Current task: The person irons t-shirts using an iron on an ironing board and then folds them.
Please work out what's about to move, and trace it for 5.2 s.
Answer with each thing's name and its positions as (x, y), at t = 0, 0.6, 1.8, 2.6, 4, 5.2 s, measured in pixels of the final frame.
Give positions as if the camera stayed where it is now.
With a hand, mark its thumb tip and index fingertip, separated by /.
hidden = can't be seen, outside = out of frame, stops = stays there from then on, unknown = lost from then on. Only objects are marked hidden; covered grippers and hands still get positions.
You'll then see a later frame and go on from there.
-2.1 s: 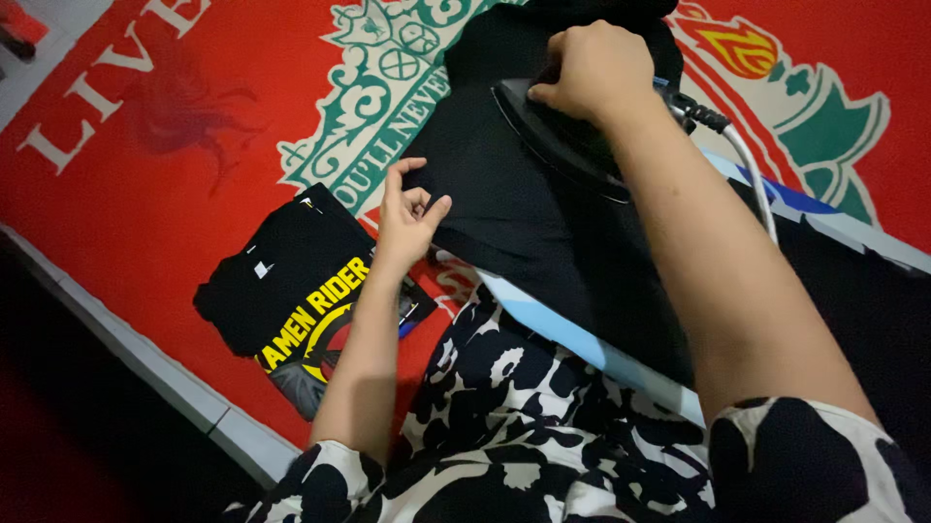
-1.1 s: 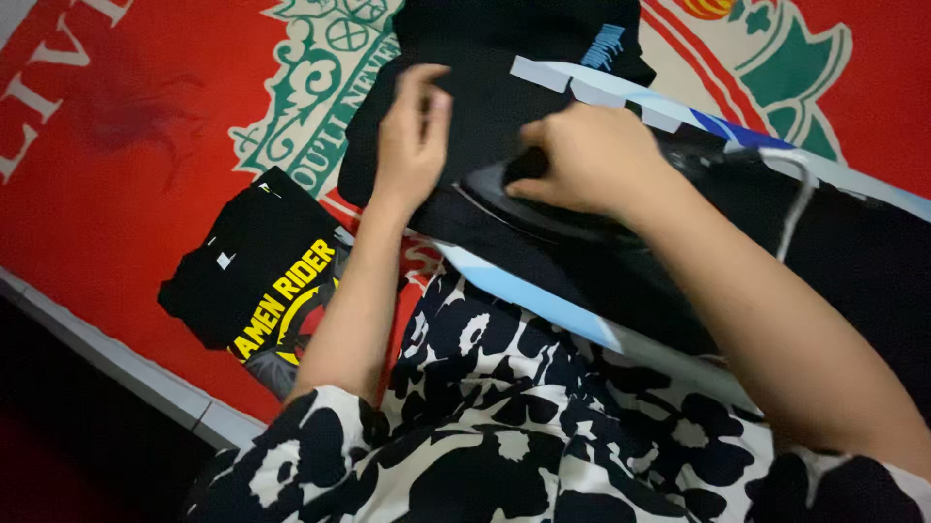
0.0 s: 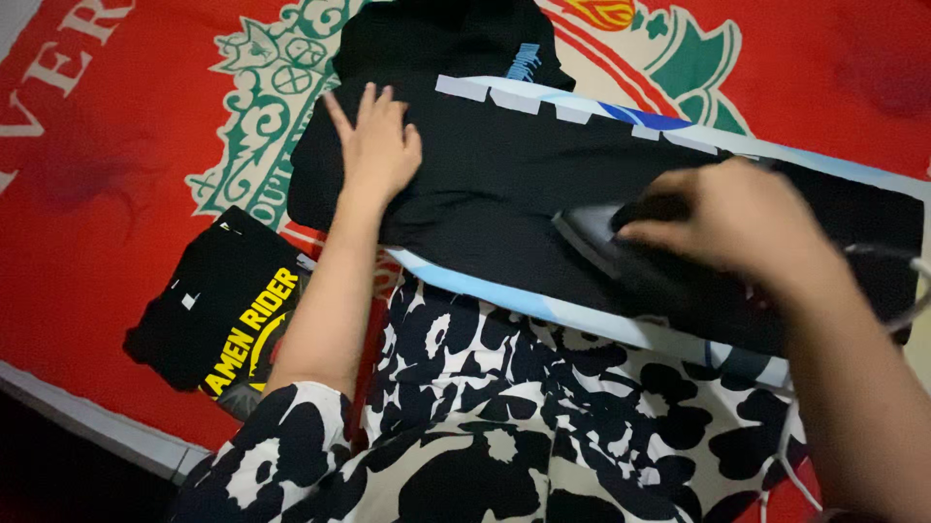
black clothes iron: (669, 247) (597, 154) (851, 282) outside outside outside
black t-shirt with grey Kamen Rider print: (596, 196) (596, 196) (596, 196) (596, 196) (558, 188) (514, 178)
left hand: (409, 129)/(399, 104) (432, 121)/(417, 94) (669, 249)/(675, 197) (791, 329)/(827, 287) (710, 170)/(771, 123) (552, 208)/(558, 144)
right hand: (634, 236)/(658, 199) (547, 141)/(569, 107) (854, 230)/(905, 225) outside outside (674, 219)/(691, 191)

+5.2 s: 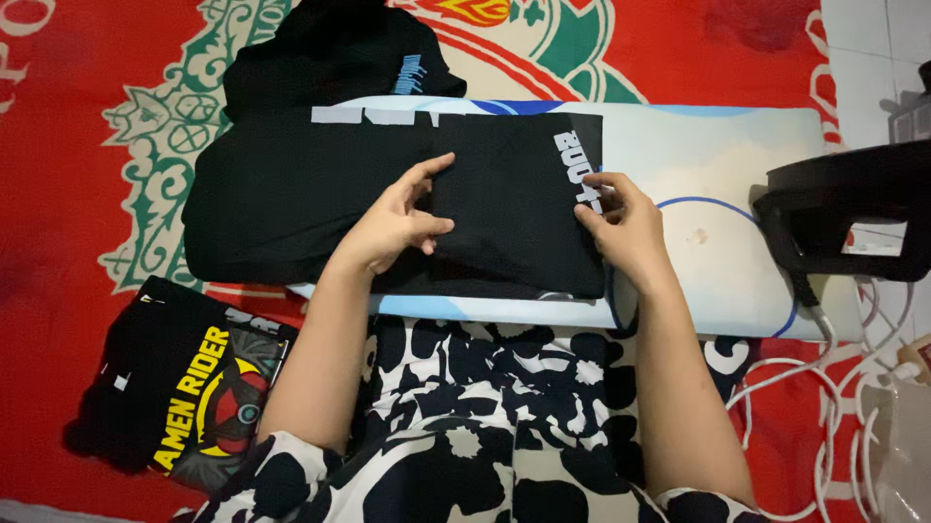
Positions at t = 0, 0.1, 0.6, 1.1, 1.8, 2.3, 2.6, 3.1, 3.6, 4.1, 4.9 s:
black clothes iron: (851, 203) (851, 203) (851, 203) (851, 203) (851, 203) (851, 203) (851, 203) (851, 203) (811, 163) (657, 201) (641, 213)
black t-shirt with grey Kamen Rider print: (407, 200) (405, 201) (403, 208) (395, 211) (461, 214) (458, 197) (458, 198) (468, 208) stops
left hand: (450, 226)/(447, 156) (445, 232)/(448, 168) (461, 221)/(465, 198) (444, 245)/(431, 151) (520, 260)/(529, 196) (549, 180)/(546, 146) (543, 182)/(557, 116) (634, 215)/(639, 156) (566, 213)/(547, 164) (553, 232)/(521, 245) (524, 235)/(507, 242)
right hand: (578, 211)/(589, 180) (577, 214)/(587, 181) (578, 214)/(585, 184) (576, 218)/(579, 187) (680, 249)/(686, 199) (568, 223)/(597, 181) (565, 224)/(592, 183) (777, 238)/(883, 262) (891, 112)/(927, 120) (667, 111)/(675, 107) (632, 128)/(653, 123)

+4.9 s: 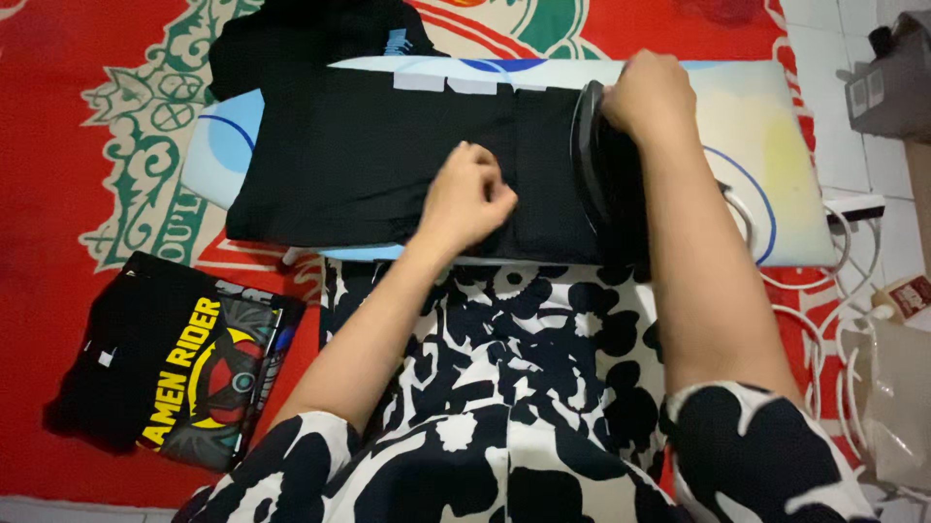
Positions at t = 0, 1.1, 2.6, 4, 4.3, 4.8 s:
black clothes iron: (618, 171) (588, 167) (544, 155) (580, 202) (515, 157) (553, 203)
left hand: (507, 193)/(491, 202) (394, 151)/(364, 122) (395, 153)/(366, 122) (322, 179)/(293, 154) stops
right hand: (607, 90)/(625, 85) (563, 91)/(584, 78) (516, 84)/(536, 78) (561, 158)/(570, 140) (478, 110)/(491, 96) (526, 155)/(539, 139)

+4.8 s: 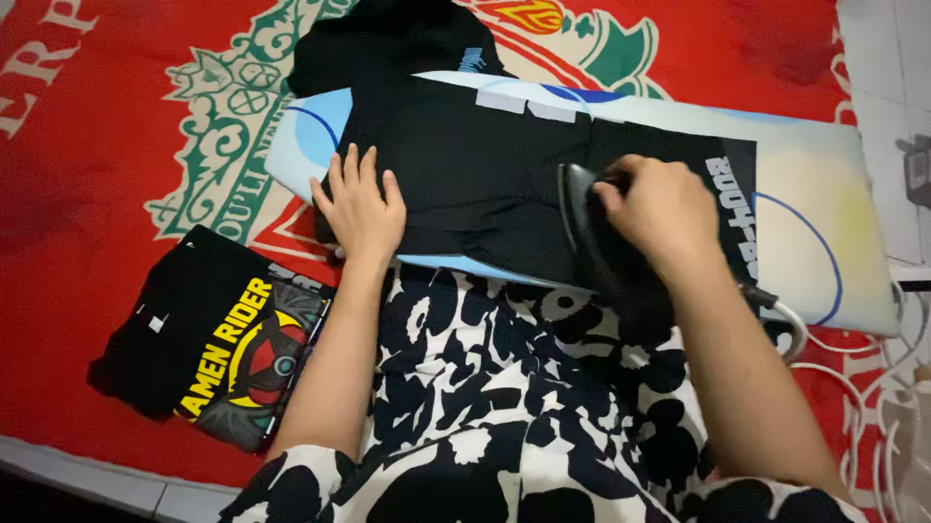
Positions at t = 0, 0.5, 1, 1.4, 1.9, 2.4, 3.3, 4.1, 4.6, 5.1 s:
black clothes iron: (626, 244) (677, 199) (735, 230) (876, 138) (882, 179) stops
black t-shirt with grey Kamen Rider print: (538, 196) (538, 196) (538, 196) (538, 196) (538, 196) (535, 182) (443, 165) (562, 191) (597, 202) (604, 207)
left hand: (387, 176)/(369, 150) (397, 176)/(375, 144) (603, 218)/(602, 175) (601, 222)/(601, 185) (596, 221)/(599, 181) (602, 217)/(602, 180) (375, 108)/(369, 79) (461, 180)/(449, 177) (501, 169)/(492, 151) (549, 195)/(556, 158)
right hand: (600, 191)/(614, 177) (664, 123)/(692, 117) (738, 170)/(766, 183) outside/(930, 146) (918, 229)/(925, 237) (726, 231)/(746, 239) (569, 208)/(591, 177) (653, 216)/(656, 165) (633, 213)/(675, 179) (681, 200)/(706, 191)

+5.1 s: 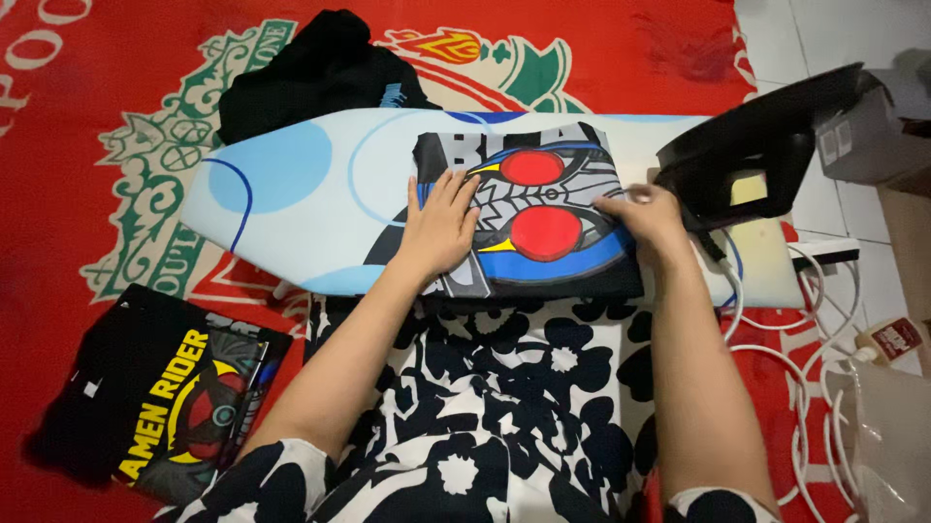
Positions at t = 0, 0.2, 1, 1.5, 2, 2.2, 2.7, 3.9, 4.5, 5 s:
black clothes iron: (749, 153) (749, 153) (749, 153) (749, 153) (749, 153) (749, 153) (749, 153) (640, 158) (661, 179) (681, 208)
black t-shirt with grey Kamen Rider print: (527, 215) (532, 202) (560, 183) (545, 201) (550, 212) stops
left hand: (476, 211)/(475, 175) (477, 201)/(470, 174) (468, 210)/(445, 178) (455, 238)/(433, 207) (542, 171)/(540, 141) (595, 138)/(585, 131) (606, 127)/(604, 122) (557, 235)/(479, 175) (552, 243)/(485, 184) (528, 240)/(469, 191)
right hand: (601, 200)/(626, 189) (592, 176)/(593, 169) (548, 259)/(563, 238) (609, 262)/(621, 250) (562, 204)/(606, 176) (558, 202)/(604, 172) (565, 206)/(599, 178) (594, 144)/(636, 116) (633, 146)/(679, 130) (651, 178)/(688, 159)

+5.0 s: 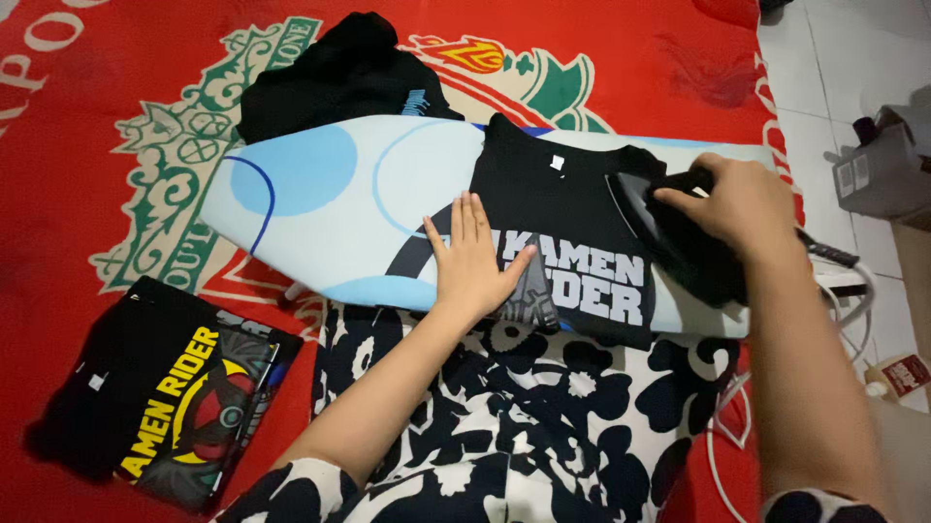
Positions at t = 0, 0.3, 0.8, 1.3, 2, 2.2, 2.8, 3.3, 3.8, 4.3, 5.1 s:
black clothes iron: (687, 232) (636, 218) (539, 160) (648, 207) (675, 193) (678, 214) (769, 147) (761, 177) (743, 189) stops
black t-shirt with grey Kamen Rider print: (557, 232) (557, 232) (557, 232) (557, 232) (557, 232) (557, 232) (557, 232) (557, 232) (557, 232) (547, 240) (524, 246)
left hand: (530, 252)/(473, 199) (509, 245)/(460, 194) (520, 240)/(464, 190) (528, 255)/(478, 198) (543, 243)/(539, 192) (557, 245)/(542, 193) (558, 247)/(539, 195) (559, 247)/(542, 196) (493, 222)/(493, 183) (492, 225)/(472, 194) (458, 240)/(478, 190)
right hand: (658, 199)/(696, 182) (604, 205)/(634, 167) (500, 143)/(524, 103) (612, 174)/(656, 152) (651, 146)/(697, 136) (661, 168)/(706, 160) (796, 157)/(784, 180) (744, 211)/(766, 212) (694, 264)/(746, 260) (618, 253)/(665, 238) (596, 238)/(603, 212)

